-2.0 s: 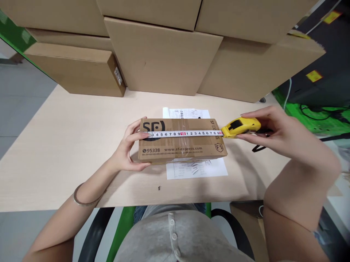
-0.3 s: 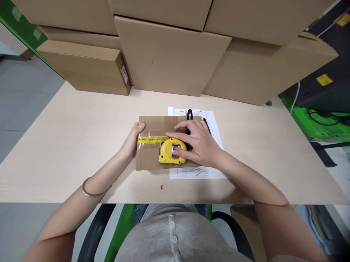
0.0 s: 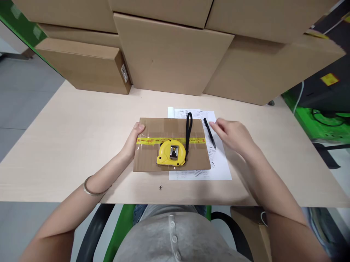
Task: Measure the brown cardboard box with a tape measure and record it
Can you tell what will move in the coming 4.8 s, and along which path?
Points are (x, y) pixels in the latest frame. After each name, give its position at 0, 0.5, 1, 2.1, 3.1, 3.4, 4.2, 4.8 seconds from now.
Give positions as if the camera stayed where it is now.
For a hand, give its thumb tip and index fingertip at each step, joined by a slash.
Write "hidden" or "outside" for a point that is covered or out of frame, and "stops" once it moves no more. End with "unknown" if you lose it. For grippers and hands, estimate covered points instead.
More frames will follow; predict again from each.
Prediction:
black pen: (209, 133) (238, 130) (239, 139) (234, 156) stops
right hand: (209, 124)/(215, 133) (214, 140)/(220, 140) (210, 141)/(215, 144) (216, 169)/(213, 170) (217, 168)/(216, 169) stops

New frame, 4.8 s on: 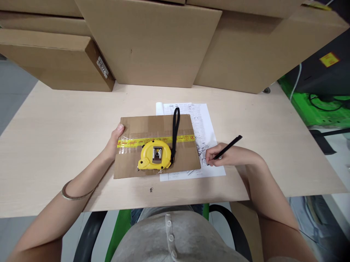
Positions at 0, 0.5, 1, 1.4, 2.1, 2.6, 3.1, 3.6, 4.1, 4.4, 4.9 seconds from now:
yellow tape measure: (155, 155) (155, 155) (155, 155) (155, 155) (155, 155) (159, 160) (137, 122) (136, 138) (214, 133) (215, 135) (218, 134)
black pen: (226, 149) (226, 148) (225, 148) (225, 148) (193, 132) stops
left hand: (123, 123)/(132, 129) (123, 123)/(133, 130) (122, 123)/(132, 127) (122, 123)/(134, 128) (109, 126)/(116, 113) (131, 158)/(131, 127) (103, 128)/(133, 128) (116, 138)/(134, 130) (123, 140)/(133, 130) stops
right hand: (211, 165)/(209, 165) (210, 165)/(209, 164) (209, 164)/(210, 165) (208, 164)/(211, 164) (209, 130)/(218, 141) (154, 182)/(150, 147) (124, 120)/(128, 110) (126, 148)/(124, 130) (205, 142)/(205, 129) (206, 143)/(206, 130) (209, 142)/(208, 130)

